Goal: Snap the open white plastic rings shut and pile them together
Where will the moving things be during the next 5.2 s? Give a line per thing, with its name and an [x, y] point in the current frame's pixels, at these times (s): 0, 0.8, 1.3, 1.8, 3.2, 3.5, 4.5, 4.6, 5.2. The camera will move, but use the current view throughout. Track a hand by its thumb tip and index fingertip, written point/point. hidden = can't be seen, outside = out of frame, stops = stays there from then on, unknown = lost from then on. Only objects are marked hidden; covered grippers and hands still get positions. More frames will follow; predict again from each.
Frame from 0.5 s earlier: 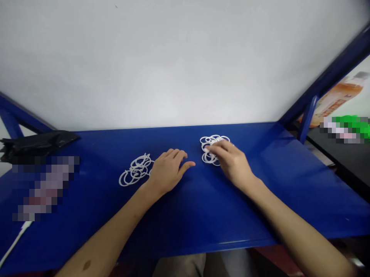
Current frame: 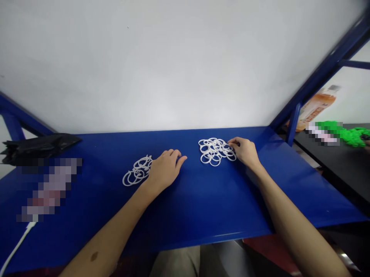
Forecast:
white plastic ring: hidden [173, 168] [188, 171] [191, 170] [192, 171] [194, 172] [232, 145] [233, 144] [228, 145]
white plastic ring: hidden [170, 172] [185, 175] [191, 175] [191, 175] [191, 175] [192, 171] [193, 171] [198, 168]
left hand: [184, 157]/[180, 158] [171, 161]/[176, 162] [187, 163]/[189, 162] [192, 167]/[192, 159] [195, 168]/[188, 167] [196, 166]/[191, 166] [195, 176]/[196, 159] [195, 177]/[196, 158] [201, 174]/[200, 160]
right hand: [231, 144]/[228, 144] [222, 140]/[219, 141] [192, 176]/[195, 171] [197, 169]/[194, 162] [196, 169]/[193, 172] [198, 168]/[192, 169] [230, 141]/[227, 142] [231, 140]/[229, 141] [200, 162]/[199, 162]

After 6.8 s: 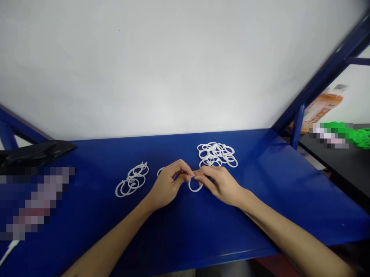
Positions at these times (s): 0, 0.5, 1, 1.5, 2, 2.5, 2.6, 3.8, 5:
white plastic ring: [195, 183] [206, 166] [230, 158] [228, 167] hidden hidden hidden hidden hidden
white plastic ring: [163, 173] [168, 173] [173, 172] [178, 172] [185, 181] [194, 169] [195, 172] [228, 158] hidden
left hand: [191, 172]/[191, 176] [189, 172]/[191, 167] [170, 169]/[175, 165] [181, 170]/[180, 165] [181, 172]/[180, 176] [187, 167]/[191, 164] [191, 170]/[193, 165] [191, 175]/[192, 172] [143, 160]/[145, 162]
right hand: [198, 177]/[195, 181] [208, 161]/[202, 160] [227, 154]/[224, 155] [227, 155]/[222, 155] [214, 160]/[208, 160] [199, 172]/[193, 168] [198, 172]/[196, 168] [225, 152]/[222, 155] [213, 156]/[215, 159]

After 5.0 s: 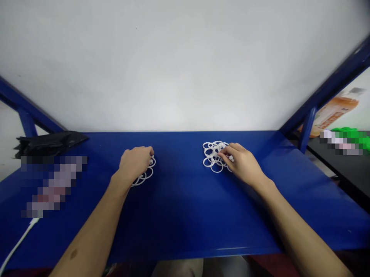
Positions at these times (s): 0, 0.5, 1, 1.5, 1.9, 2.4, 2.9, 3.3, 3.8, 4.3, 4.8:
white plastic ring: [149, 161] [193, 168] [199, 169] [202, 172] [205, 166] [202, 174] [200, 167] [200, 169] [201, 178] [211, 165] [233, 152]
white plastic ring: hidden hidden [197, 179] [193, 182] [188, 179] [184, 173] stops
left hand: [151, 155]/[152, 157] [192, 161]/[192, 159] [199, 180]/[199, 170] [196, 173]/[196, 174] [191, 171]/[198, 168] [197, 169]/[201, 165] [196, 163]/[191, 164] [196, 165]/[191, 168] [198, 171]/[196, 171] [193, 166]/[196, 158] [179, 170]/[189, 163]
right hand: [219, 154]/[221, 157] [204, 169]/[205, 168] [203, 168]/[206, 170] [203, 169]/[206, 172] [207, 162]/[209, 166] [202, 171]/[204, 171] [202, 174]/[199, 168] [206, 168]/[201, 164] [204, 173]/[200, 175] [215, 162]/[204, 161] [230, 149]/[226, 151]

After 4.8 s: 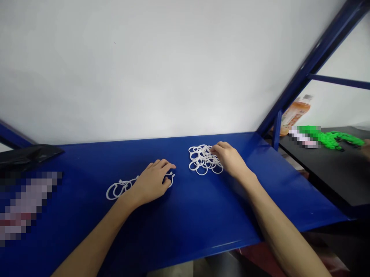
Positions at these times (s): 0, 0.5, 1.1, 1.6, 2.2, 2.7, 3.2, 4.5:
white plastic ring: [168, 180] [167, 179] [179, 173] [180, 173] [186, 181] [192, 170] [217, 157] hidden
white plastic ring: [133, 185] [133, 185] [133, 185] [133, 185] [133, 185] [133, 185] [133, 185] [172, 182]
left hand: [166, 176]/[176, 168] [171, 172]/[175, 173] [180, 171]/[176, 170] [182, 171]/[178, 165] [185, 176]/[181, 185] [181, 171]/[179, 170] [173, 172]/[172, 167] [176, 174]/[178, 174]
right hand: [213, 152]/[210, 154] [211, 156]/[207, 158] [209, 153]/[206, 152] [189, 174]/[185, 170] [188, 176]/[185, 177] [195, 165]/[193, 163] [218, 153]/[218, 156] [203, 160]/[192, 157]

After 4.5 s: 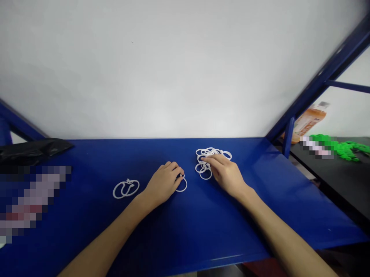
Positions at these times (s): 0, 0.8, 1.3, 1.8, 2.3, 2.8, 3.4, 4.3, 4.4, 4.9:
white plastic ring: [180, 184] [194, 187] [191, 189] [224, 156] [229, 156] hidden hidden hidden hidden hidden
white plastic ring: [130, 188] [130, 188] [130, 188] [141, 180] [151, 173] [178, 166] [184, 181] [195, 183] [194, 190] [194, 190]
left hand: [183, 176]/[184, 176] [188, 175]/[189, 180] [186, 177]/[189, 182] [166, 166]/[159, 166] [176, 173]/[176, 172] [174, 176]/[183, 166] [180, 173]/[181, 173] [190, 176]/[185, 173] [190, 174]/[183, 178] [185, 175]/[184, 181]
right hand: [212, 164]/[201, 160] [195, 179]/[193, 184] [195, 183]/[193, 186] [223, 151]/[219, 150] [224, 150]/[222, 152] [208, 161]/[204, 161] [195, 178]/[193, 177] [195, 180]/[190, 179] [193, 182]/[189, 183] [193, 184]/[191, 189]

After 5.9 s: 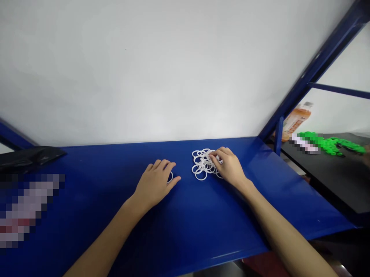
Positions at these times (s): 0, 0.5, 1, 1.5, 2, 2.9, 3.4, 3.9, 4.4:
white plastic ring: [167, 176] [186, 181] [194, 180] [191, 184] [191, 191] [191, 192] [218, 158] hidden hidden
pile of closed white plastic rings: [210, 163] [210, 163] [210, 163] [210, 163] [210, 163] [210, 163] [210, 163] [210, 163] [203, 168]
left hand: [178, 176]/[175, 166] [189, 187]/[193, 166] [184, 176]/[186, 176] [188, 175]/[182, 185] [189, 176]/[184, 189] [185, 179]/[185, 189] [184, 175]/[183, 172] stops
right hand: [211, 156]/[210, 157] [191, 180]/[190, 175] [194, 174]/[190, 174] [193, 179]/[191, 179] [190, 184]/[189, 188] [192, 187]/[188, 189] [216, 153]/[213, 153] [207, 155]/[211, 145] [196, 169]/[200, 153]

